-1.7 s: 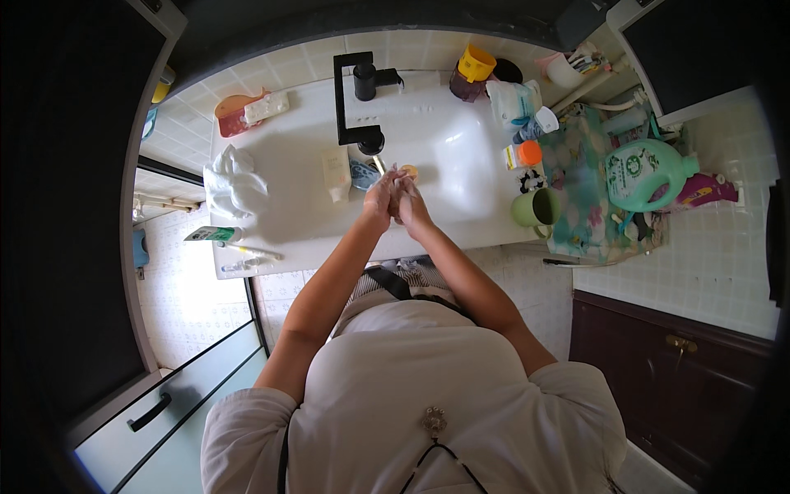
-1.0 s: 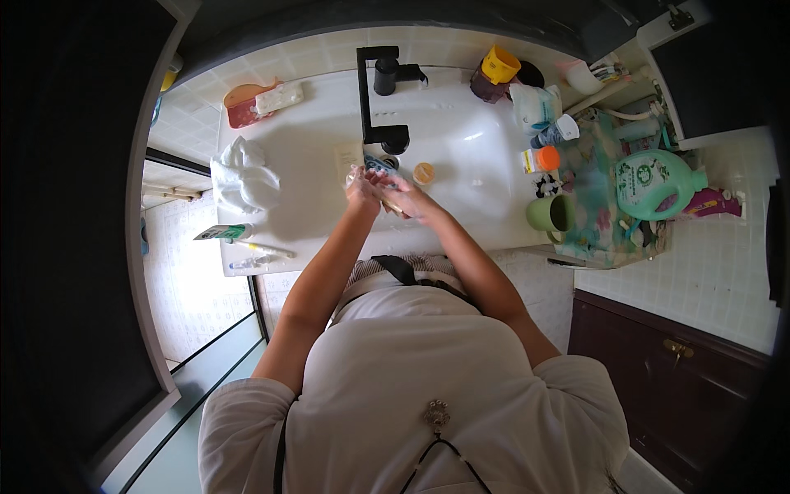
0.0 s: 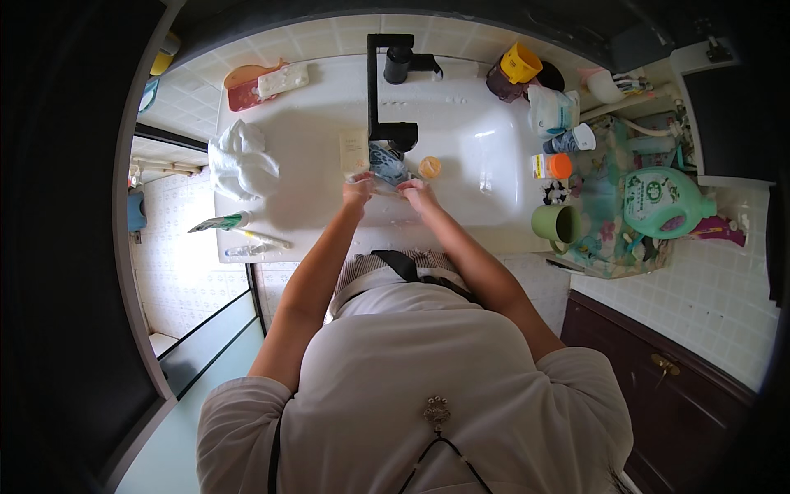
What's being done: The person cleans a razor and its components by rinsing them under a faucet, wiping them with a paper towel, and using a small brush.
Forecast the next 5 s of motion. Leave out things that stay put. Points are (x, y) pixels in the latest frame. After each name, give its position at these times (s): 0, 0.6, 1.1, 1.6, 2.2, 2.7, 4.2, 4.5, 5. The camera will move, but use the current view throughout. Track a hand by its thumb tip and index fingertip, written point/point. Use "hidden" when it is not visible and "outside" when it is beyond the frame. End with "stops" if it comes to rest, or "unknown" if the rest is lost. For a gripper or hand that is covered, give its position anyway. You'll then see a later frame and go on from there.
slim pale-yellow razor: (385, 191) (404, 196) hidden hidden (428, 205) (428, 205) (428, 205) (428, 205) hidden
small metal scissors: hidden hidden hidden hidden hidden hidden (565, 15) (572, 16) (502, 96)
left hand: (371, 182)/(371, 175) (398, 172)/(390, 194) (439, 167)/(439, 170) (515, 132)/(511, 125) (577, 66)/(572, 66) (570, 38)/(575, 28) (561, 22)/(562, 18) (564, 21)/(566, 17) (512, 99)/(509, 99)
right hand: (400, 190)/(397, 188) (415, 166)/(411, 189) (443, 173)/(438, 167) (533, 132)/(515, 118) (595, 80)/(587, 69) (575, 35)/(586, 31) (570, 25)/(570, 12) (581, 18)/(581, 10) (517, 100)/(516, 100)

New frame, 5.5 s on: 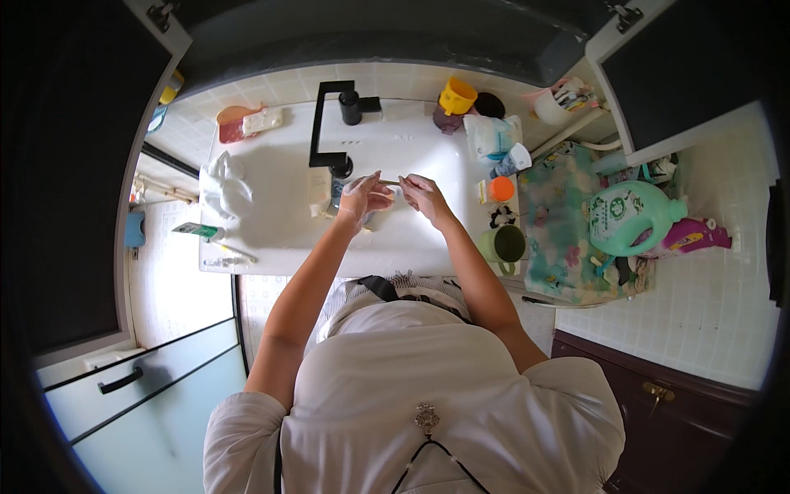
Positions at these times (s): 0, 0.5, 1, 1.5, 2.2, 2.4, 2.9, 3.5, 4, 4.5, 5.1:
small metal scissors: (389, 183) (372, 202) (372, 200) (374, 191) stops
left hand: (378, 173)/(383, 188) (360, 193)/(358, 214) (359, 195)/(355, 213) (362, 191)/(358, 210) (365, 191)/(366, 209) stops
right hand: (401, 182)/(408, 194) (388, 200)/(390, 210) (391, 197)/(383, 209) (383, 190)/(377, 196) (382, 190)/(374, 202) (393, 187)/(386, 200) (388, 188)/(383, 200) (386, 189)/(380, 201) (400, 188)/(395, 187) (379, 186)/(372, 189) (383, 185)/(372, 193)

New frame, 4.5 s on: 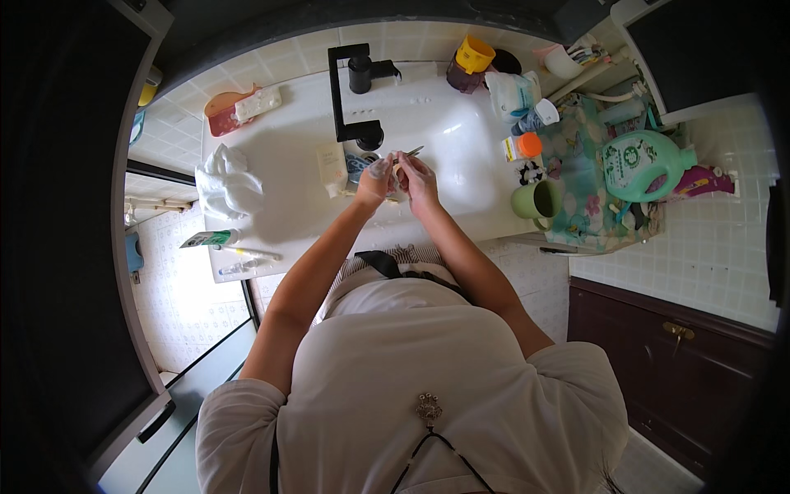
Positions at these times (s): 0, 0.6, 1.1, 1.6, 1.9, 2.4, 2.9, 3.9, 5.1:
small metal scissors: (405, 157) (404, 163) (403, 165) (406, 173) (405, 171) (399, 172) (406, 188) (408, 172) (407, 162)
left hand: (390, 157)/(393, 175) (390, 160)/(391, 176) (393, 163)/(397, 181) (395, 174)/(402, 184) (392, 171)/(397, 183) (389, 168)/(396, 184) (409, 188)/(408, 201) (397, 176)/(399, 194) (398, 173)/(405, 185)
right hand: (405, 155)/(396, 158) (409, 153)/(398, 162) (419, 150)/(411, 163) (425, 148)/(422, 166) (421, 150)/(417, 161) (418, 153)/(409, 154) (439, 149)/(427, 167) (417, 154)/(391, 162) (410, 162)/(399, 167)

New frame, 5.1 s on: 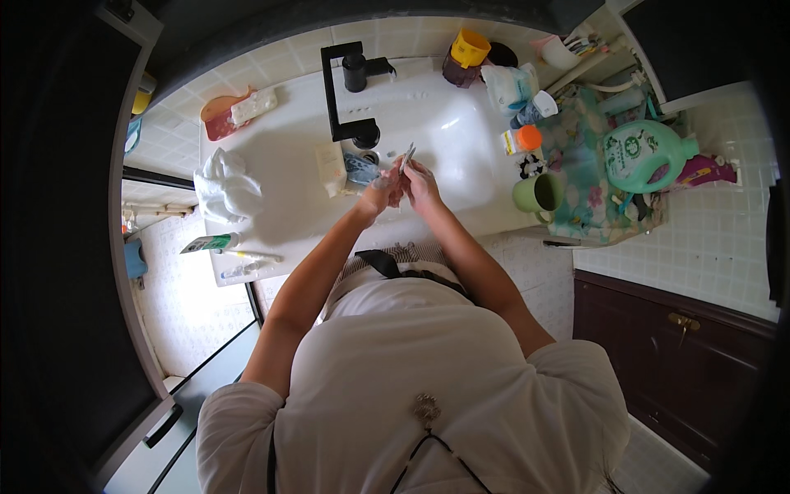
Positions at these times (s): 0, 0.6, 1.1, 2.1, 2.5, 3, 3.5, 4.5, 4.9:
small metal scissors: (406, 159) (407, 186) (413, 182) (431, 187) (423, 190) (407, 193) (385, 179) (373, 158) hidden
left hand: (398, 170)/(404, 183) (409, 184)/(409, 185) (416, 182)/(417, 178) (417, 179)/(419, 174) (411, 187)/(411, 182) (398, 181)/(392, 176) (369, 171)/(380, 176) (363, 142)/(369, 142) (349, 143)/(364, 143)
right hand: (409, 159)/(398, 164) (408, 181)/(405, 183) (423, 184)/(421, 184) (437, 184)/(431, 183) (431, 184)/(423, 182) (407, 197)/(408, 202) (390, 168)/(390, 178) (368, 153)/(375, 146) (354, 147)/(356, 152)

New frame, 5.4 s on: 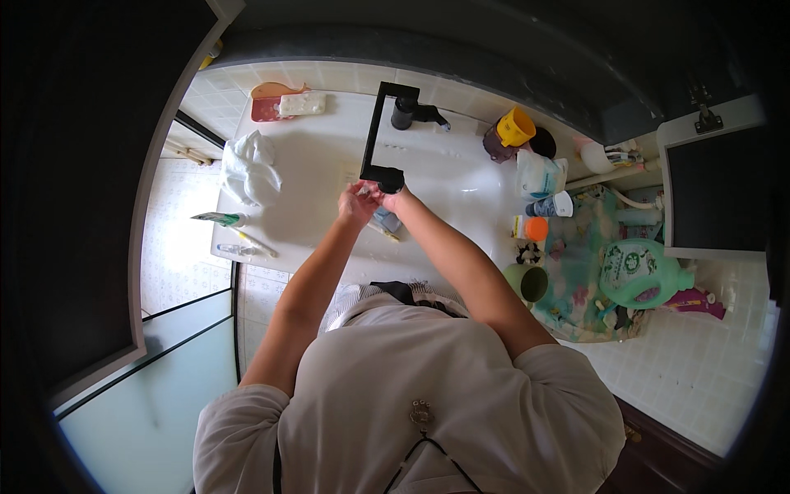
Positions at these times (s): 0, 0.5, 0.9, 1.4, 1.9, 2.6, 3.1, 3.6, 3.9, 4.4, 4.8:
small metal scissors: hidden hidden hidden hidden hidden hidden (396, 197) (399, 206) (403, 212) (403, 207) (404, 204)
left hand: (353, 183)/(366, 180) (382, 172)/(400, 173) (385, 158)/(396, 167) (387, 162)/(404, 167) (376, 150)/(403, 160) (390, 151)/(404, 161) (384, 172)/(396, 168) (378, 186)/(389, 187) (386, 196)/(392, 193) (401, 200)/(405, 205) (387, 187)/(397, 190)
right hand: (375, 166)/(369, 173) (381, 157)/(383, 153) (401, 186)/(402, 184) (395, 183)/(392, 198) (395, 185)/(392, 196) (425, 160)/(421, 157) (400, 192)/(396, 209) (404, 211)/(404, 224) (411, 213)/(411, 223) stops

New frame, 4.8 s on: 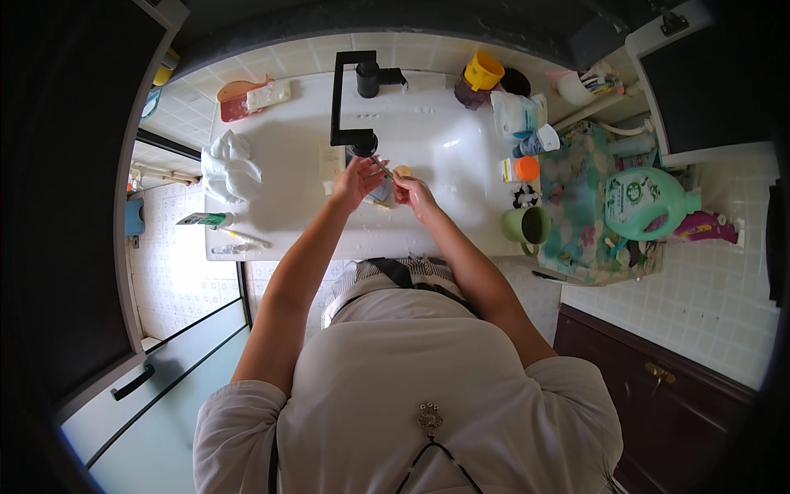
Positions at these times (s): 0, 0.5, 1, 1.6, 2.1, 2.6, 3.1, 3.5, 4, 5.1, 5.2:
small metal scissors: (385, 170) (376, 155) (373, 162) (375, 121) (372, 143) (370, 166) (371, 170) (375, 168) (368, 173) (370, 165) (369, 166)
left hand: (366, 158)/(377, 158) (356, 150)/(369, 144) (361, 138)/(373, 137) (379, 114)/(391, 120) (358, 144)/(363, 149) (359, 153)/(364, 156) (363, 157)/(373, 155) (369, 163)/(386, 164) (333, 146)/(343, 149) (357, 151)/(365, 153) (355, 152)/(365, 154)
right hand: (395, 174)/(396, 186) (392, 91)/(396, 107) (386, 131)/(384, 144) (399, 155)/(367, 162) (364, 149)/(359, 154) (373, 156)/(373, 170) (374, 170)/(376, 189) (376, 162)/(376, 181) (370, 172)/(375, 190) (376, 163)/(376, 182) (374, 162)/(375, 180)

